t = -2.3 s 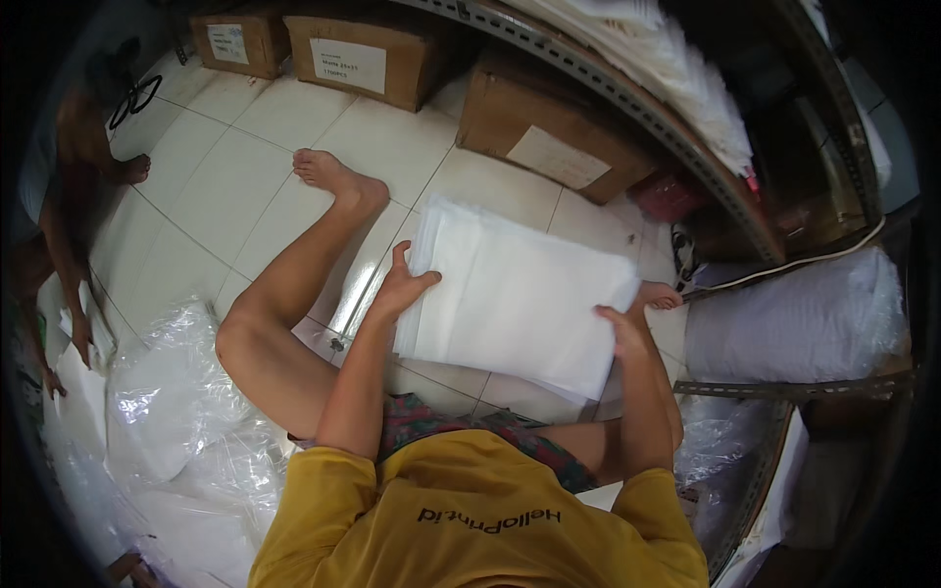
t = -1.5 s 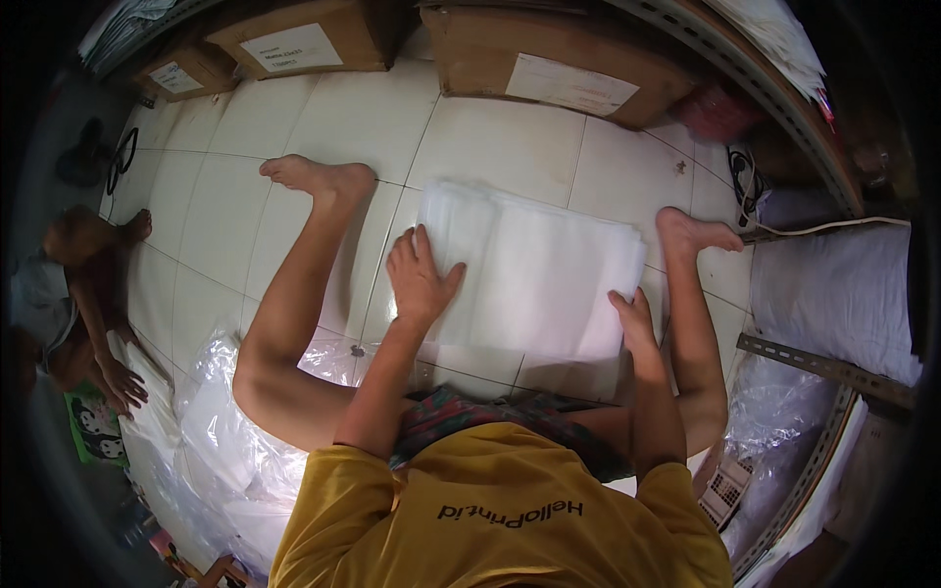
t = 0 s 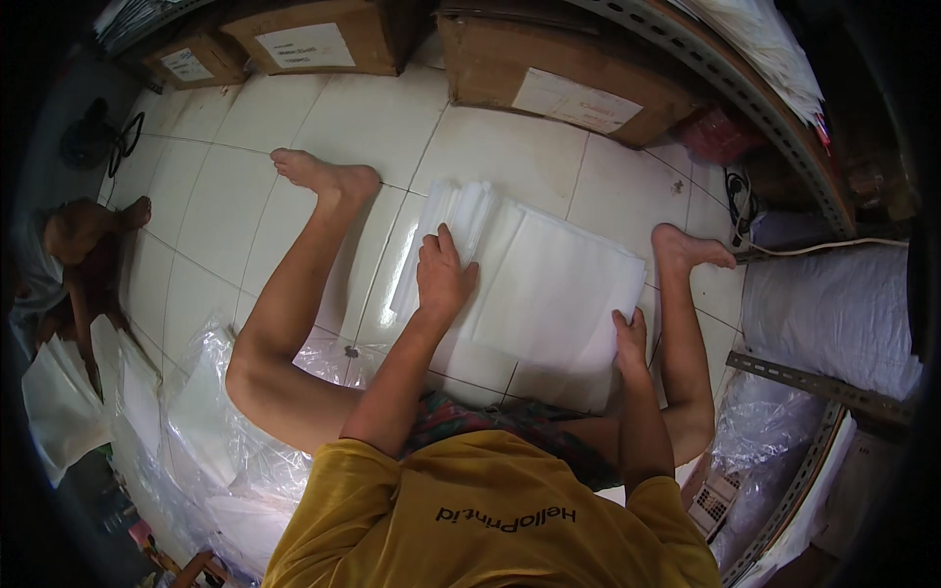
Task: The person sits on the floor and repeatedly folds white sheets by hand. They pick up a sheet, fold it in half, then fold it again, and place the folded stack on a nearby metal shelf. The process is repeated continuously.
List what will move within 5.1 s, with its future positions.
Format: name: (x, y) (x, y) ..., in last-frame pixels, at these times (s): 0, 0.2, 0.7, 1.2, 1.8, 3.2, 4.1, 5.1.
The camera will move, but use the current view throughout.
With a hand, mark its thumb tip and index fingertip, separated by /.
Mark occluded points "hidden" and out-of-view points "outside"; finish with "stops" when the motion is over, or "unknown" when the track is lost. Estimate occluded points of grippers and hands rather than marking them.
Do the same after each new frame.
left hand: (474, 267)/(445, 229) (475, 268)/(460, 238) (478, 277)/(455, 244) (497, 291)/(487, 255) (476, 275)/(449, 234) (458, 281)/(432, 242) (450, 255)/(406, 227) (431, 253)/(427, 255)
right hand: (616, 312)/(621, 305) (617, 312)/(619, 306) (614, 310)/(624, 301) (620, 313)/(624, 305) (619, 314)/(620, 307) (599, 309)/(602, 303) (586, 295)/(592, 291) (611, 303)/(608, 299)

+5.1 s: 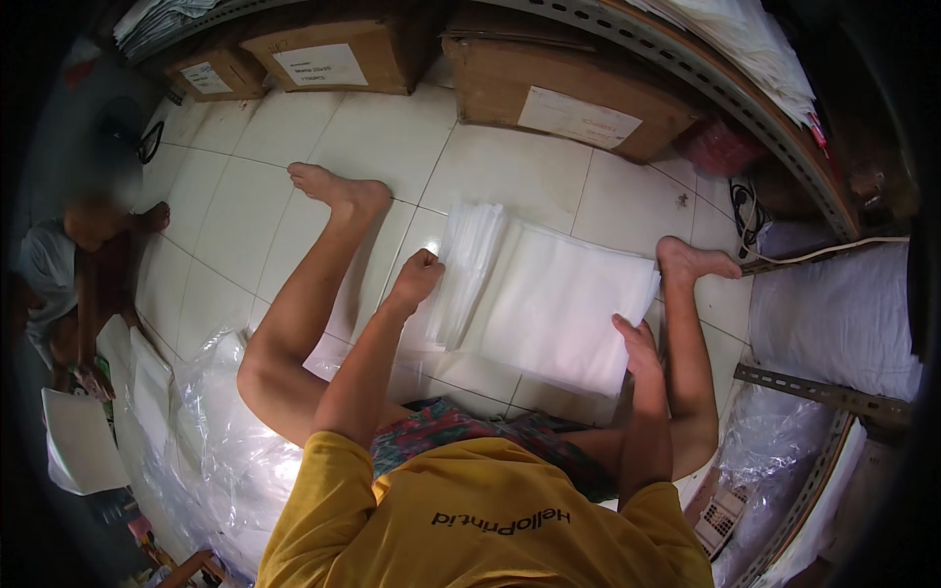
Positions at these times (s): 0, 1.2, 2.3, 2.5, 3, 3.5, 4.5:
stack of white sheets: (537, 298) (610, 347) (551, 302) (548, 301) (595, 270) (632, 303) (593, 177)
left hand: (440, 266)/(436, 268) (626, 236)/(631, 232) (484, 281)/(465, 245) (473, 302)/(435, 256) (506, 286)/(455, 242) (686, 249)/(693, 163) (899, 222)/(810, 94)
right hand: (616, 316)/(614, 312) (622, 319)/(606, 318) (612, 319)/(607, 314) (609, 319)/(601, 312) (639, 288)/(645, 271) (716, 231)/(718, 206) (593, 229)/(557, 211)

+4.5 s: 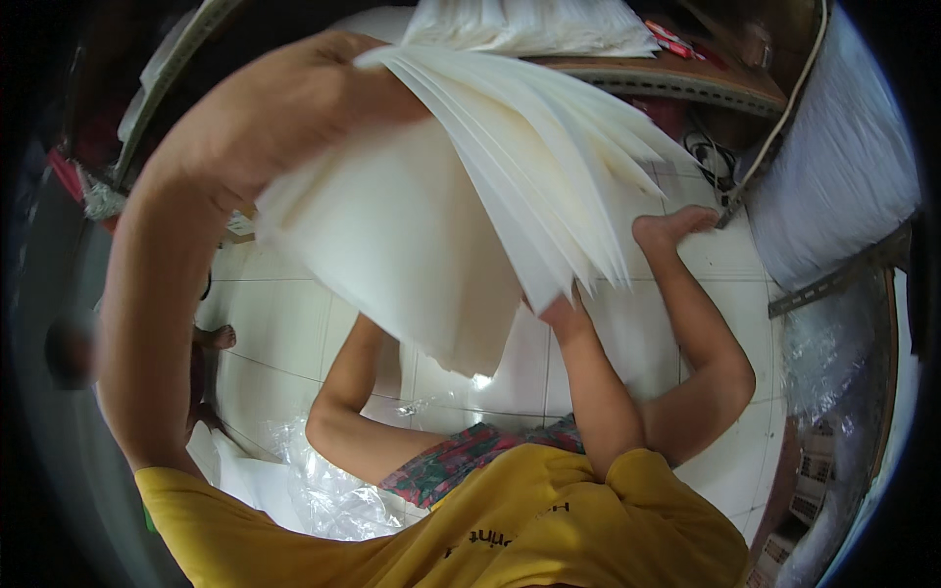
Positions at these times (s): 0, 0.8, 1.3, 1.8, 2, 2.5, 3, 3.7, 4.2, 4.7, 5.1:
stack of white sheets: (470, 198) (528, 336) (528, 303) (511, 263) (468, 253) (314, 93) (366, 53) (338, 62) (311, 67) (243, 181) (243, 181)
left hand: (432, 103)/(427, 93) (465, 336)/(453, 341) (478, 321)/(476, 324) (458, 286)/(456, 280) (403, 248)/(402, 248) (221, 122)/(220, 132) (285, 61)/(287, 67) (309, 49)/(297, 28) (367, 86)/(355, 55) (389, 428)/(355, 421) (365, 461)/(328, 471)
right hand: (543, 240)/(516, 240) (608, 304)/(610, 288) (608, 304)/(624, 277) (596, 281)/(622, 258) (601, 235)/(611, 207) outside outside (383, 34)/(396, 26) (396, 29)/(397, 25) (381, 41)/(376, 31) (491, 255)/(485, 252)

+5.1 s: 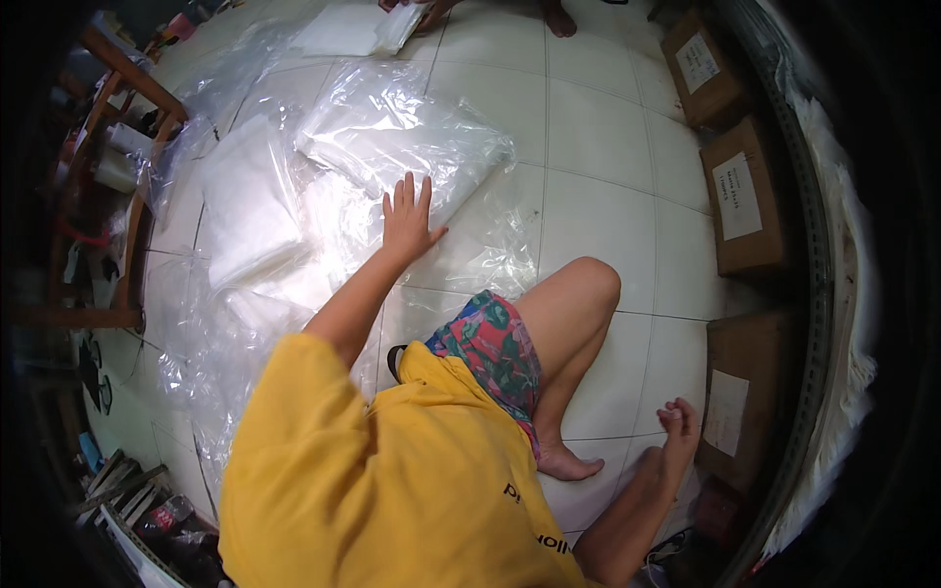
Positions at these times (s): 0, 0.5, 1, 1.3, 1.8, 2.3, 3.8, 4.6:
thick stack of white sheets: (400, 144) (400, 144) (389, 140) (400, 132) (538, 169) (607, 281) (610, 326) (613, 327)
clear plastic wrapper: (404, 137) (404, 137) (395, 137) (413, 132) (552, 175) (606, 296) (642, 499) hidden
loose clear plastic bag: (463, 243) (428, 291) (454, 280) (454, 280) hidden hidden hidden hidden
left hand: (442, 228)/(423, 180) (398, 332)/(393, 330) (451, 195)/(441, 165) (465, 163)/(465, 152) (633, 232)/(634, 232) (623, 398)/(631, 387) (586, 261)/(600, 206) (594, 256)/(611, 226)
right hand: (676, 412)/(677, 400) (651, 443)/(652, 436) (649, 422)/(648, 415) (638, 464)/(635, 460) (656, 381)/(653, 372) (631, 387)/(624, 385) outside (607, 458)/(598, 456)

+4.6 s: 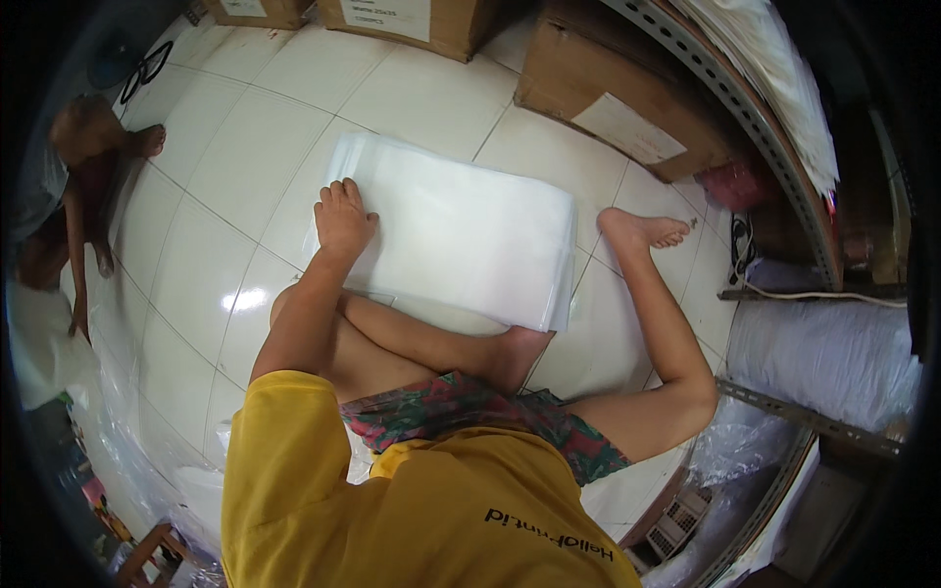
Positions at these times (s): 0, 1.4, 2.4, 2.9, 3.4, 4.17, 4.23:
thick stack of white sheets: (453, 232) (451, 225) (425, 225) stops
thin stack of white sheets: hidden hidden (480, 201) (562, 239) (692, 289) (731, 314) (744, 315)
left hand: (369, 217)/(345, 185) (378, 234)/(373, 229) (480, 274)/(479, 271) (598, 350)/(595, 317) (430, 266)/(451, 263) (536, 311)/(533, 265) (548, 317)/(545, 272)
right hand: (603, 288)/(597, 292) (415, 249)/(416, 251) (462, 227)/(469, 235) (588, 238)/(600, 235) (775, 286)/(773, 265) (781, 339)/(783, 311) (795, 351)/(798, 319)

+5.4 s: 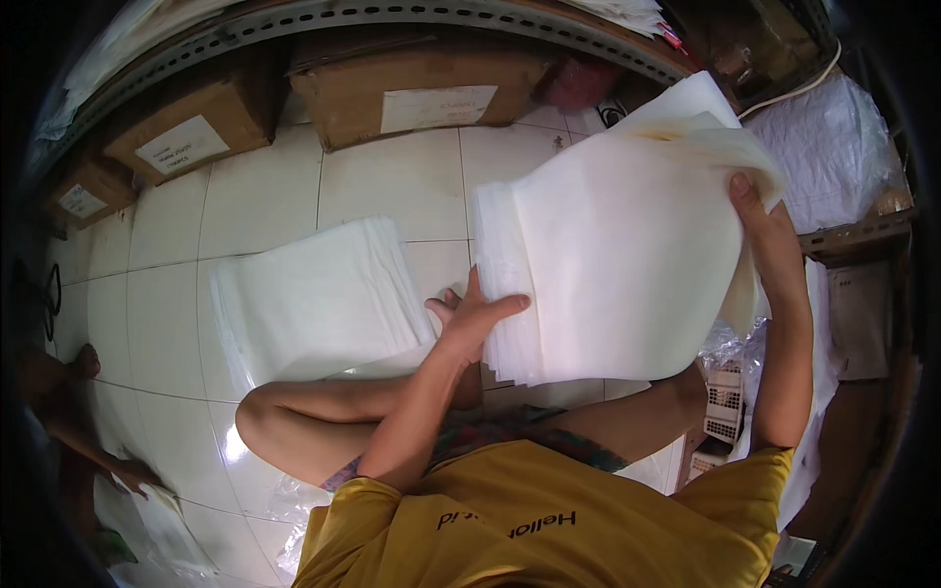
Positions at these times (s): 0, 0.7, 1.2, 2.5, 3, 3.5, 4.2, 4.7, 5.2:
thin stack of white sheets: (617, 250) (519, 246) (496, 234) (516, 240) (493, 230) (507, 234) (545, 233) (519, 215) (506, 218)
left hand: (515, 300)/(473, 268) (458, 249)/(410, 213) (471, 263)/(439, 199) (494, 251)/(493, 238) (489, 249)/(441, 229) (505, 253)/(463, 234) (513, 272)/(473, 209) (504, 273)/(465, 209) (514, 262)/(475, 200)
right hand: (736, 172)/(723, 165) (584, 268)/(585, 263) (539, 256)/(557, 241) (567, 265)/(575, 257) (512, 260)/(533, 238) (528, 245)/(530, 236) (564, 271)/(594, 227) (524, 233)/(549, 167) (523, 243)/(551, 170)

